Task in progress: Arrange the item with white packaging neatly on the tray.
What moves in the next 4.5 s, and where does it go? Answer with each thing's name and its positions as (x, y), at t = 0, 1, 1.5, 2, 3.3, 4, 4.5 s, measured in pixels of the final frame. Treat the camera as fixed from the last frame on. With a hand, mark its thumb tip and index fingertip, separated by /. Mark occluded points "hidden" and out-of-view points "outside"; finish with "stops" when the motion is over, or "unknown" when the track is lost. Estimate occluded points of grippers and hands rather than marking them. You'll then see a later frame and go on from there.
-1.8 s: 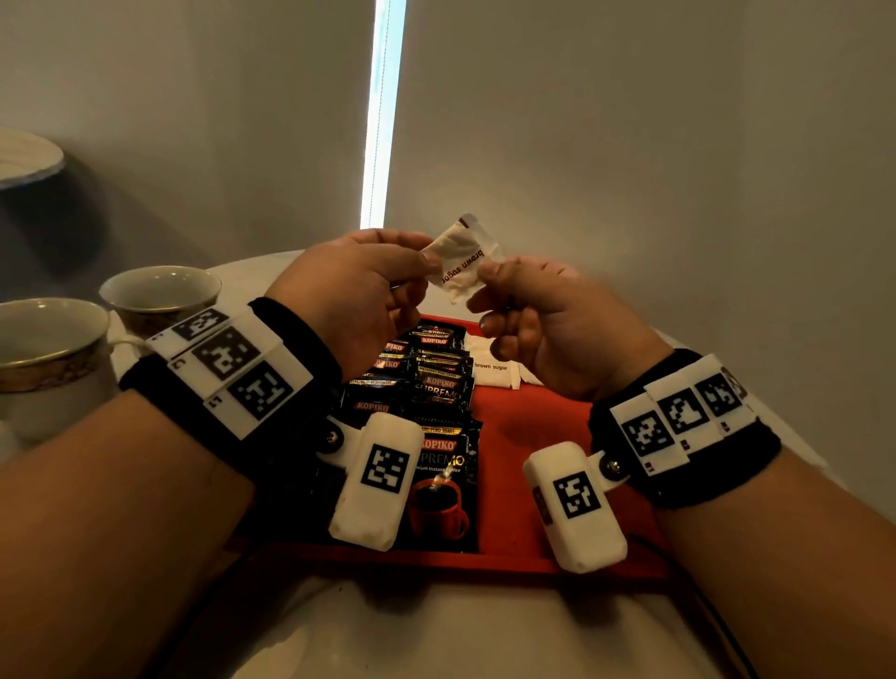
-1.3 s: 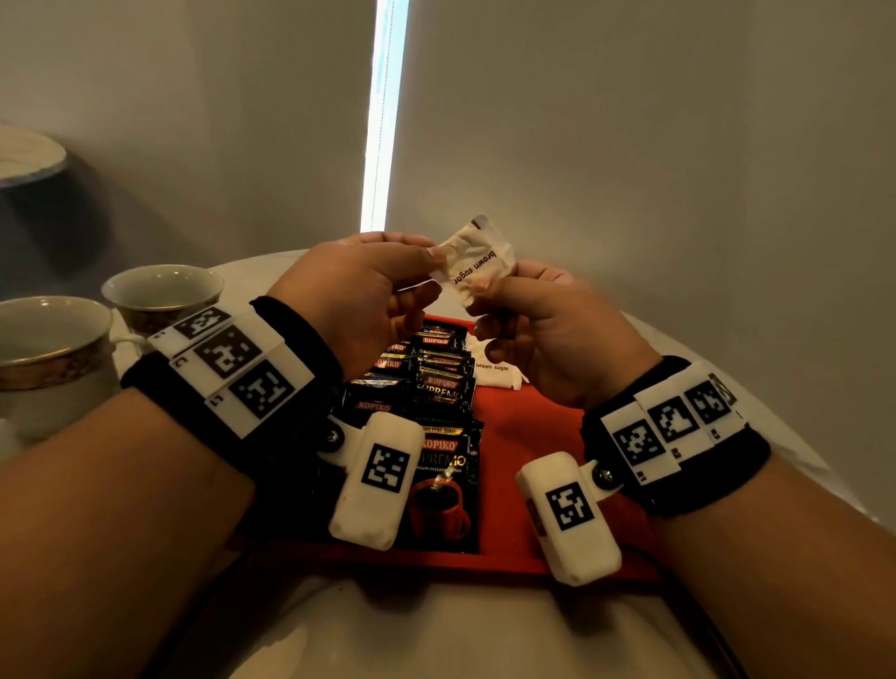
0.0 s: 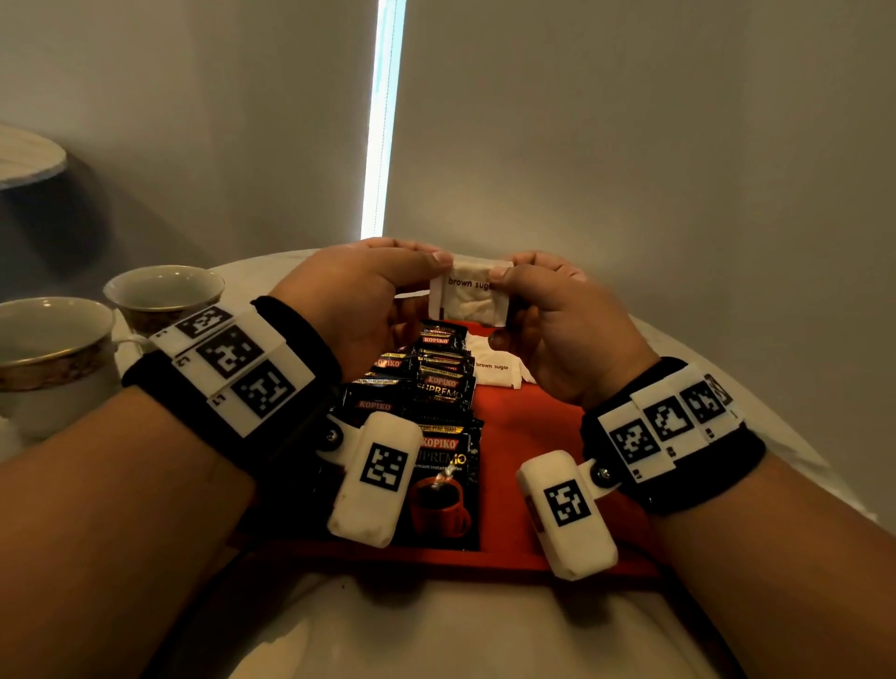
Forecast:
white brown-sugar sachet: (469, 291) (550, 364) (547, 370) (547, 372) (561, 387) stops
bunch of white sugar sachets: hidden hidden hidden hidden (849, 545) (831, 538) (827, 576)
left hand: (445, 258)/(444, 261) (427, 239)/(417, 247) (429, 243)/(417, 252) (430, 242)/(419, 252) (528, 301)/(565, 312) (512, 265)/(499, 271) (510, 263)/(507, 273)
right hand: (493, 273)/(496, 271) (565, 352)/(549, 349) (561, 365)/(549, 360) (560, 367)/(548, 362) (768, 416)/(756, 421) (836, 599)/(808, 501) (832, 648)/(772, 495)

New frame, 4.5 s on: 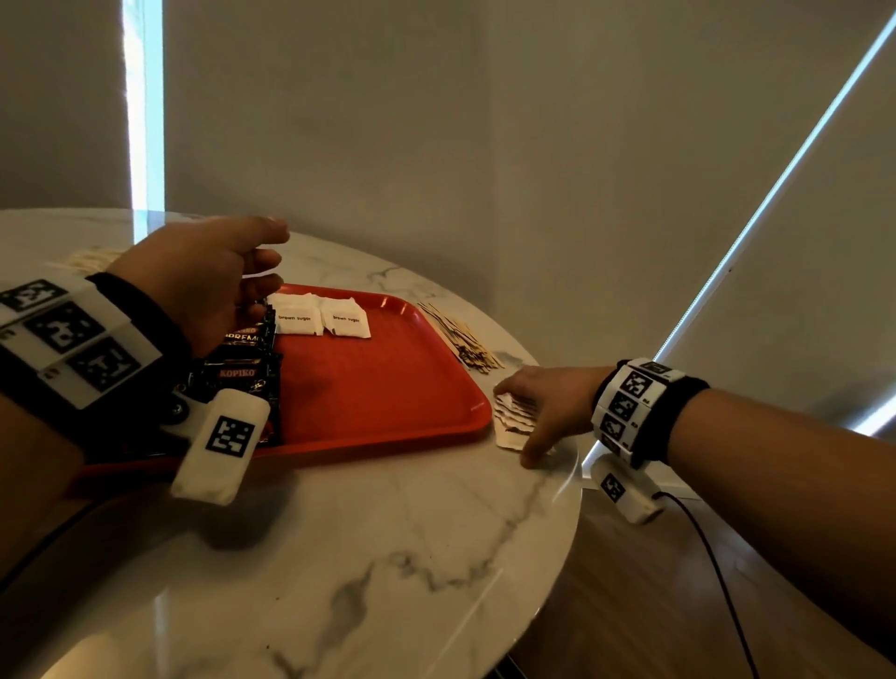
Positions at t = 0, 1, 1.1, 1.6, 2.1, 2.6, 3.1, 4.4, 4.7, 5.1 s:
bunch of white sugar sachets: (515, 419) (517, 416) (514, 419) (529, 381) (373, 309) (327, 300) (293, 268) (302, 277) (304, 287) (312, 322)
left hand: (286, 218)/(289, 229) (284, 211)/(298, 237) (285, 213)/(299, 239) (284, 208)/(307, 246) (365, 297)/(363, 300) (329, 287)/(321, 280) (296, 260)/(296, 270) (307, 269)/(309, 256) (299, 276)/(313, 263) (312, 307)/(338, 317)
right hand: (519, 459)/(498, 385) (520, 460)/(489, 387) (517, 457)/(486, 406) (531, 386)/(505, 370) (382, 295)/(354, 286) (342, 287)/(303, 277) (302, 253)/(259, 248) (317, 263)/(288, 263) (301, 275)/(297, 278) (313, 392)/(282, 279)

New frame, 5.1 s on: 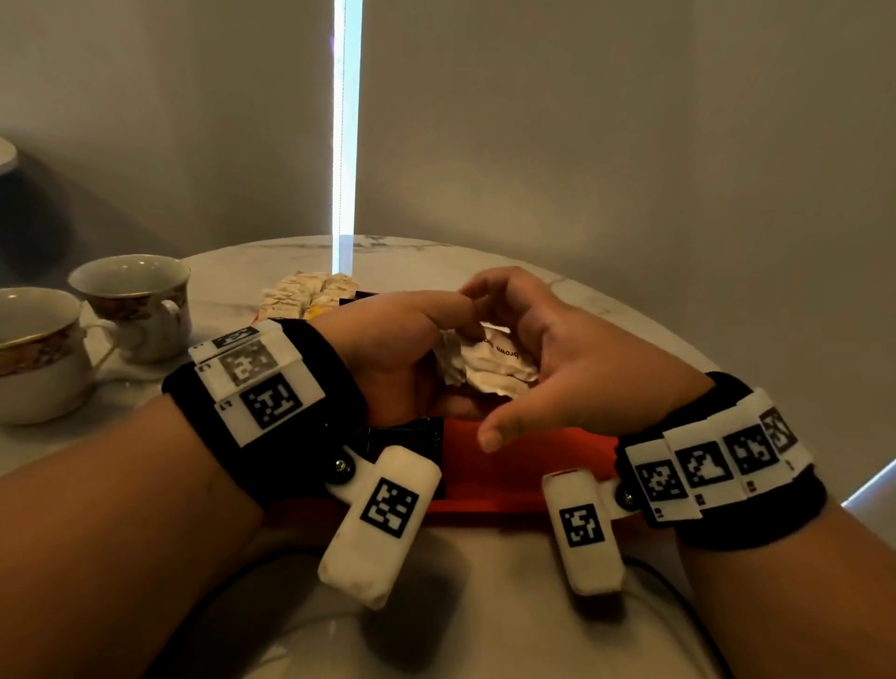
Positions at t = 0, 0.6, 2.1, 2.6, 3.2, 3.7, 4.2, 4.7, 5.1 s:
bunch of white sugar sachets: (487, 361) (484, 342) (456, 294) (444, 292) (435, 295) (437, 321) (436, 305) (416, 280) (384, 263)
white brown-sugar sachet: hidden hidden (488, 291) (486, 286) (517, 284) (481, 322) (487, 283) (539, 251) (473, 339)
left hand: (484, 337)/(511, 349) (489, 320)/(530, 336) (471, 291)/(492, 270) (464, 299)/(470, 274) (445, 277)/(460, 269) (486, 274)/(477, 289) (464, 257)/(465, 260) (431, 226)/(421, 240) (396, 214)/(391, 234)
right hand: (484, 447)/(454, 307) (460, 386)/(448, 280) (486, 298)/(490, 275) (491, 298)/(489, 300) (512, 291)/(504, 282) (489, 305)/(493, 287) (503, 284)/(492, 276) (556, 262)/(548, 252) (504, 340)/(486, 328)

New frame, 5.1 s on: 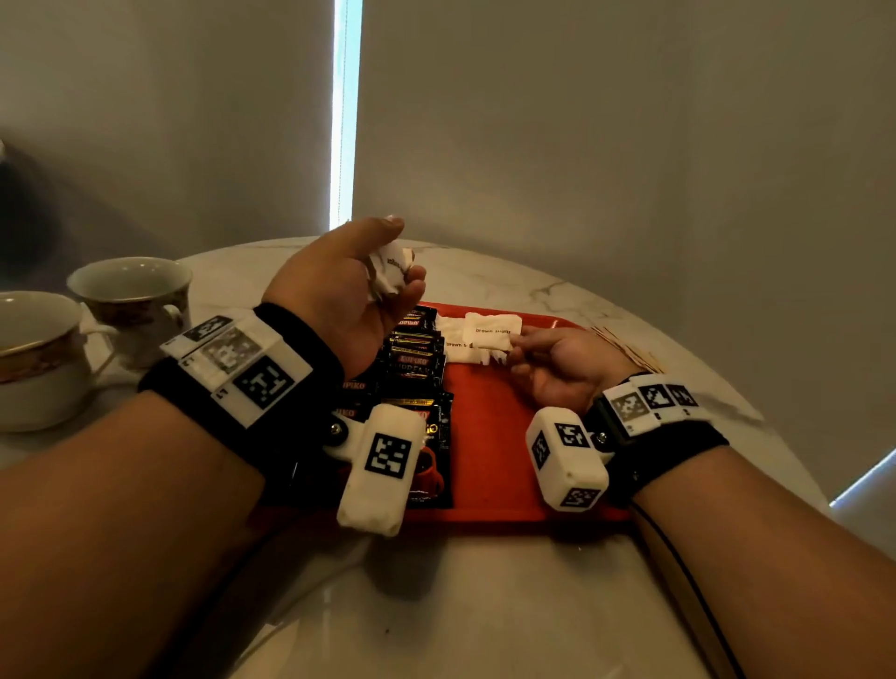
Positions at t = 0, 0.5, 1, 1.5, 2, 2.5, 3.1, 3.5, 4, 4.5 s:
bunch of white sugar sachets: (391, 269) (398, 276) (400, 282) (414, 292) (436, 294) (440, 305) (447, 321) (442, 312) (439, 312) (431, 301)
white brown-sugar sachet: hidden hidden hidden (423, 287) (479, 279) (510, 292) (520, 320) (506, 298) (503, 311) (555, 268)
left hand: (405, 221)/(397, 240) (411, 233)/(404, 253) (415, 249)/(413, 253) (419, 269)/(431, 257) (455, 274)/(451, 266) (464, 285)/(469, 269) (488, 278)/(482, 288) (466, 279)/(464, 273) (467, 278)/(459, 275) (454, 262)/(450, 262)
right hand: (508, 346)/(490, 334) (496, 361)/(484, 347) (493, 346)/(485, 347) (503, 337)/(497, 345) (526, 285)/(510, 292) (507, 308)/(493, 304) (508, 297)/(495, 286) (517, 296)/(511, 287) (501, 307)/(501, 296) (560, 273)/(560, 263)

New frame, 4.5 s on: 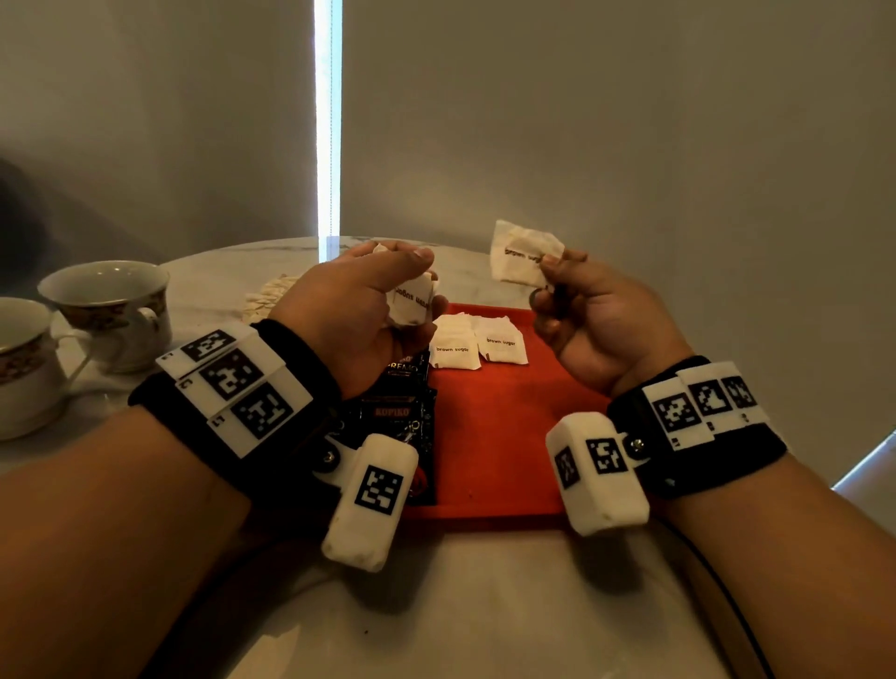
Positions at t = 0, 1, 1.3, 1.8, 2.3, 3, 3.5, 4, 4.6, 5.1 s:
bunch of white sugar sachets: (409, 295) (402, 289) (402, 291) (399, 290) (400, 293) (416, 299) (419, 303) (428, 324) (411, 309) (398, 294)
white brown-sugar sachet: (525, 255) (500, 348) (500, 349) (501, 349) (492, 351) stops
white brown-sugar sachet: hidden hidden hidden (404, 284) (427, 278) (463, 280) (476, 284) (483, 313) (467, 292) (495, 291)
left hand: (431, 256)/(427, 255) (420, 245)/(410, 248) (422, 241)/(414, 255) (399, 273)/(425, 250) (410, 266)/(430, 253) (444, 276)/(443, 253) (433, 279)/(445, 262) (460, 293)/(458, 289) (438, 269)/(438, 266) (419, 248)/(415, 251)
right hand: (542, 264)/(541, 254) (530, 352)/(511, 343) (530, 352)/(523, 343) (531, 343)/(521, 349) (529, 333)/(525, 341) (481, 301)/(467, 294) (501, 288)/(490, 279) (491, 277)/(474, 276) (485, 294)/(484, 285) (505, 305)/(507, 295)

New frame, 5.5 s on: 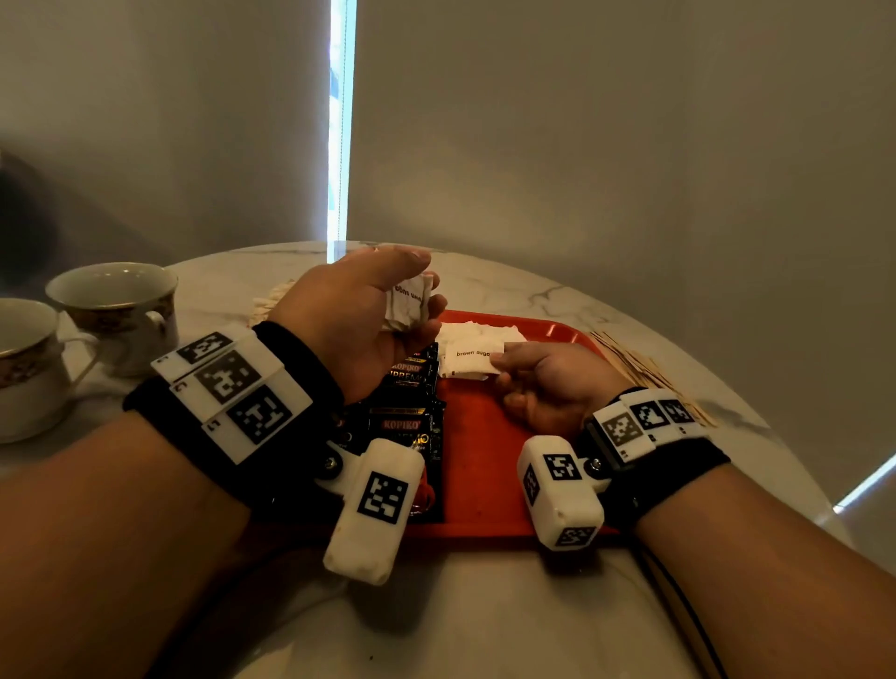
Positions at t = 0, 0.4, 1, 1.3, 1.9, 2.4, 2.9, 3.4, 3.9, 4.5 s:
bunch of white sugar sachets: (407, 301) (408, 301) (406, 303) (402, 299) (419, 307) (425, 316) (428, 321) (428, 328) (423, 324) (416, 310)
white brown-sugar sachet: (473, 356) (467, 366) stops
white brown-sugar sachet: hidden hidden hidden (409, 291) (457, 288) (480, 289) (511, 307) (477, 308) (469, 313) (562, 301)
left hand: (430, 253)/(425, 257) (429, 254)/(425, 258) (420, 267)/(436, 264) (407, 273)/(437, 263) (441, 281)/(456, 267) (453, 284)/(460, 274) (461, 279)/(458, 281) (461, 281)/(464, 283) (451, 263)/(449, 280) (437, 249)/(444, 265)
right hand: (491, 364)/(476, 352) (490, 375)/(483, 360) (498, 352)/(492, 352) (494, 339)/(483, 354) (523, 281)/(498, 309) (497, 311)/(497, 307) (522, 280)/(506, 279) (509, 295)/(488, 293) (494, 289)/(486, 295) (582, 297)/(566, 301)

